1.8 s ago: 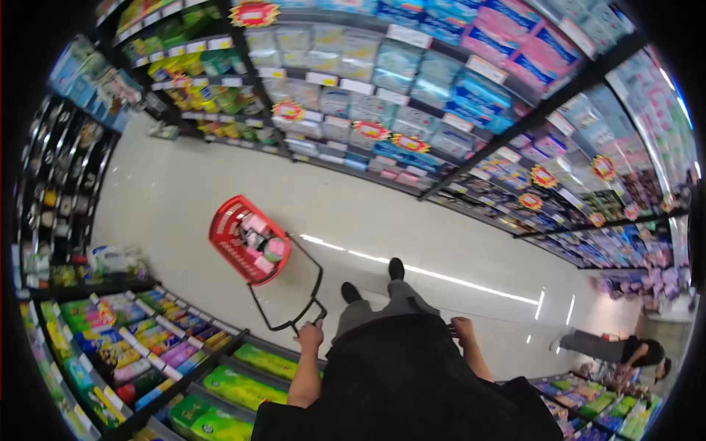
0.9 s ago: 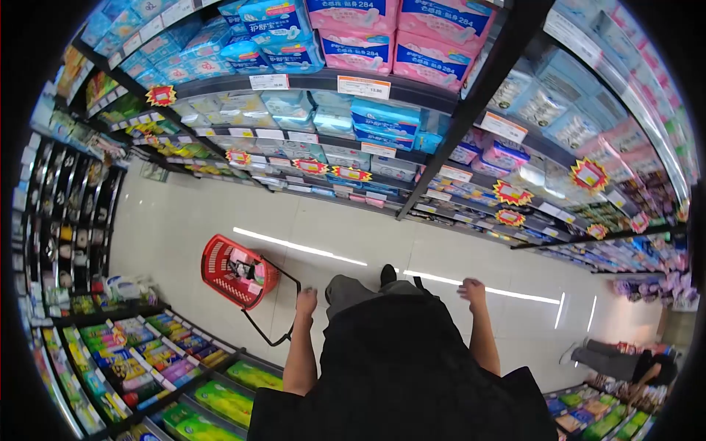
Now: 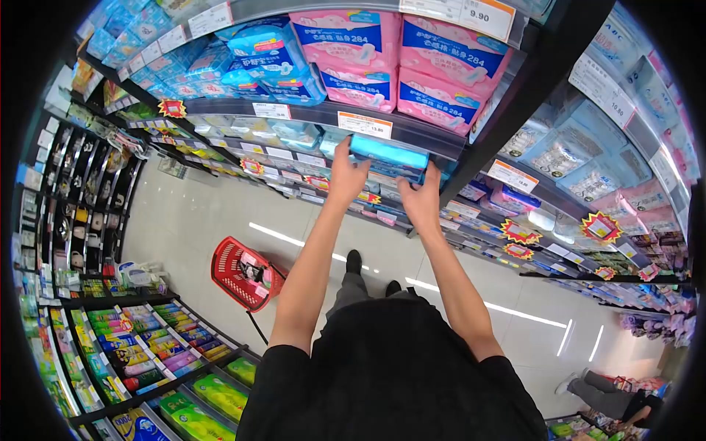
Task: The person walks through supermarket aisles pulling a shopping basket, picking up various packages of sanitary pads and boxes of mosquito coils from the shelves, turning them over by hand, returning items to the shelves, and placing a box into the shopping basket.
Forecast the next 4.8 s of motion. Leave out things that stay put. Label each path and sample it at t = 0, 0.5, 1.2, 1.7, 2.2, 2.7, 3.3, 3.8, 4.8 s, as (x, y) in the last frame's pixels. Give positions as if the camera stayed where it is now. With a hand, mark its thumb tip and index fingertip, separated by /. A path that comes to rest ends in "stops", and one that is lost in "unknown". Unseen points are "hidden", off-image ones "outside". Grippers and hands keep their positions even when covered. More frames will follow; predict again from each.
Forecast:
bright blue sanitary pad pack: (388, 157) (370, 217) (393, 223) (383, 241) (367, 231) (259, 251) (224, 232) (252, 216) (386, 158)
left hand: (367, 161)/(353, 137) (348, 212)/(327, 199) (346, 217)/(338, 199) (329, 219)/(337, 213) (312, 236)/(319, 224) (209, 239)/(248, 213) (211, 230)/(219, 219) (243, 212)/(250, 205) (372, 165)/(354, 138)
right hand: (402, 178)/(426, 160) (405, 234)/(416, 212) (431, 224)/(426, 209) (435, 219)/(401, 243) (399, 273)/(412, 226) (295, 284)/(266, 283) (249, 265)/(228, 238) (268, 254)/(256, 214) (406, 174)/(431, 148)

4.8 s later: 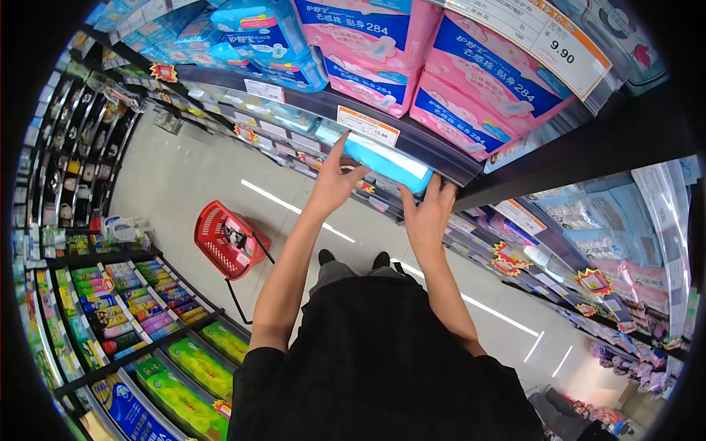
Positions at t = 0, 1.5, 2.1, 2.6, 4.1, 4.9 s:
pale blue sanitary pad pack: (292, 116) (295, 113) (275, 169) (285, 234) (197, 236) (191, 225)
left hand: (368, 168)/(353, 133) (270, 125)/(262, 103) (244, 171)/(236, 157) (240, 231)/(237, 203) (164, 242)/(176, 224) (168, 219)/(188, 211)
right hand: (404, 187)/(439, 163) (274, 127)/(299, 114) (268, 186)/(288, 171) (295, 241)/(311, 218) (188, 268)/(199, 216) (172, 260)/(168, 224)

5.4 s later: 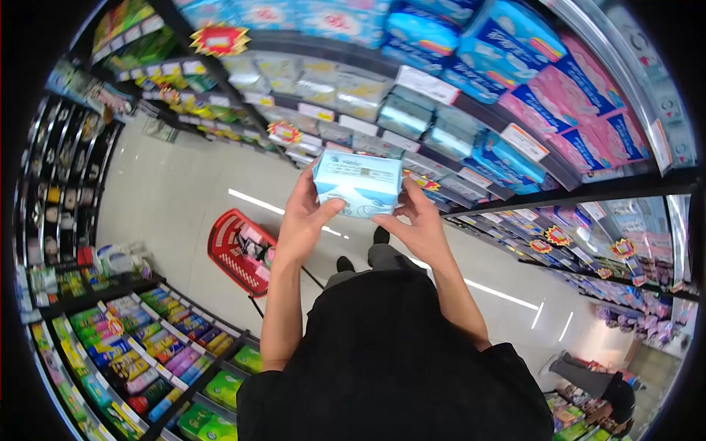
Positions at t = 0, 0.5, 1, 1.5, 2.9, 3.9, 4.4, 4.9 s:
pale blue sanitary pad pack: (357, 183) (414, 137) (356, 147) (390, 133) (416, 115) (409, 112) stops
white and yellow ABC pad pack: (360, 93) (360, 93) (360, 93) (360, 93) (360, 93) (357, 93) (328, 127) (361, 160)
left hand: (346, 201)/(326, 158) (402, 149)/(388, 115) (320, 149)/(325, 130) (368, 115)/(362, 123) (408, 111)/(391, 101) (350, 97)/(339, 76) (311, 122)/(301, 109) (322, 142)/(328, 130)
right hand: (377, 220)/(394, 171) (428, 161)/(445, 130) (387, 176)/(377, 153) (394, 157)/(417, 135) (426, 128)/(442, 114) (353, 102)/(386, 88) (334, 148)/(358, 136) (383, 160)/(390, 141)

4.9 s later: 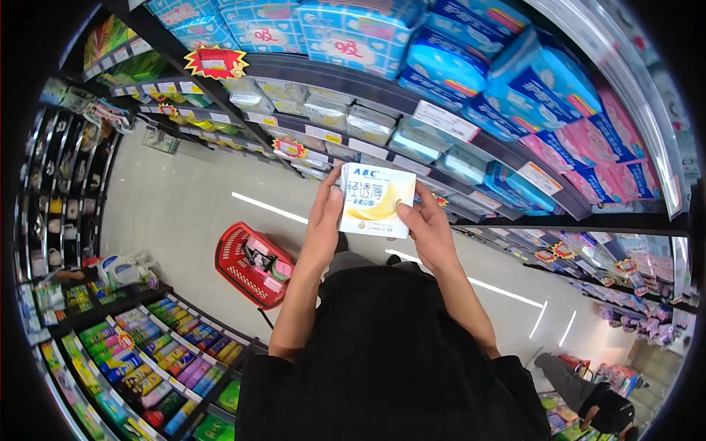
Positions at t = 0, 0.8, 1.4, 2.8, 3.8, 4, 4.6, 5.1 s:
white and yellow ABC pad pack: (376, 201) (408, 270) (340, 334) (317, 360) (354, 297) (360, 278) (358, 222) (336, 179)
left hand: (337, 188)/(341, 169) (398, 278)/(380, 254) (290, 362)/(305, 336) (277, 375)/(299, 369) (311, 329)/(313, 288) (329, 315)/(316, 270) (358, 254)/(331, 222) (305, 197)/(301, 159)
right hand: (401, 208)/(406, 181) (453, 269)/(436, 244) (356, 342)/(346, 324) (330, 360)/(324, 365) (380, 318)/(376, 301) (402, 285)/(386, 279) (385, 246)/(383, 211) (371, 204)/(348, 186)

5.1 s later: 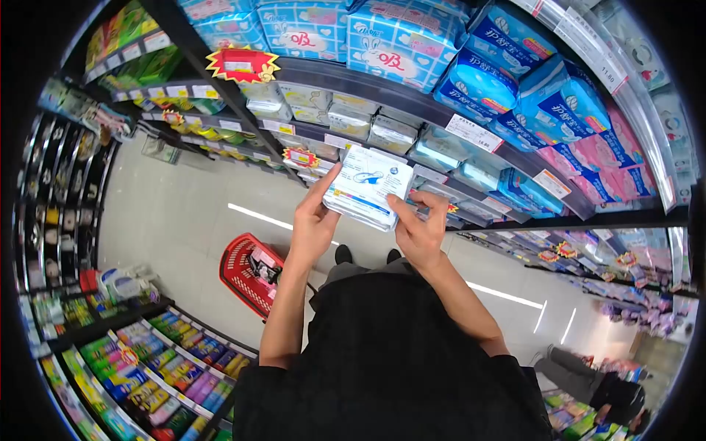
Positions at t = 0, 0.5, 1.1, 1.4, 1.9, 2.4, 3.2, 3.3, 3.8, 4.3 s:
white and yellow ABC pad pack: (370, 187) (398, 136) stops
large white and teal pad pack: hidden hidden hidden hidden hidden hidden (458, 195) (458, 197) (466, 215) (457, 297)
left hand: (343, 205)/(339, 167) (384, 140)/(380, 111) (396, 119)/(382, 108) (397, 123)/(380, 109) (378, 138)/(366, 128) (353, 221)/(353, 217) (444, 195)/(433, 183) (445, 196)/(435, 184) (448, 231)/(436, 215) (452, 318)/(440, 294)
right hand: (409, 212)/(395, 194) (408, 155)/(430, 135) (408, 149)/(432, 133) (403, 152)/(430, 130) (432, 208)/(447, 194) (466, 254)/(464, 248) (467, 202)/(469, 195) (469, 203)/(470, 196) (470, 235)/(474, 225) (462, 294)/(458, 275)

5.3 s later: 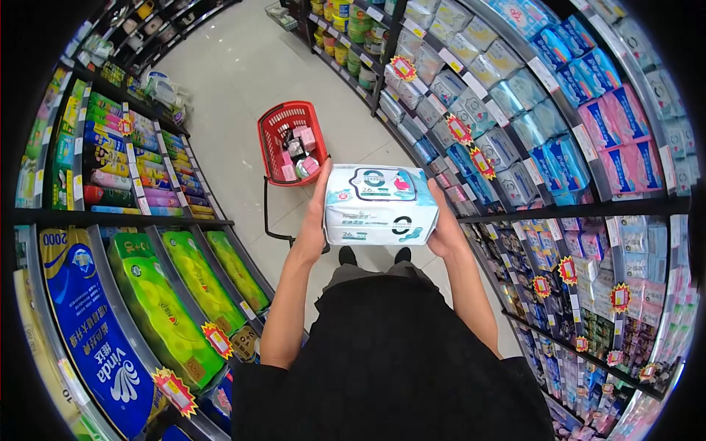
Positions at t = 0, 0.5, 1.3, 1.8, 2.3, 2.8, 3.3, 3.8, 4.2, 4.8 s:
large white and teal pad pack: (378, 205) (431, 192) (433, 187) (395, 185) (368, 184) (315, 191) (319, 199) (410, 201) (482, 185) (510, 162)
left hand: (318, 193)/(325, 164) (394, 178)/(400, 178) (370, 168)/(393, 174) (345, 165)/(363, 173) (322, 180)/(321, 170) (230, 186)/(288, 163) (262, 202)/(281, 166) (369, 206)/(367, 169) (467, 191)/(463, 160) (501, 155)/(500, 135)
right hand: (431, 183)/(406, 189) (490, 194)/(468, 184) (468, 201)/(470, 167) (454, 176)/(427, 187) (424, 182)/(400, 192) (373, 222)/(351, 193) (378, 222)/(378, 187) (436, 224)/(439, 202) (486, 215)/(505, 191) (507, 177)/(519, 172)

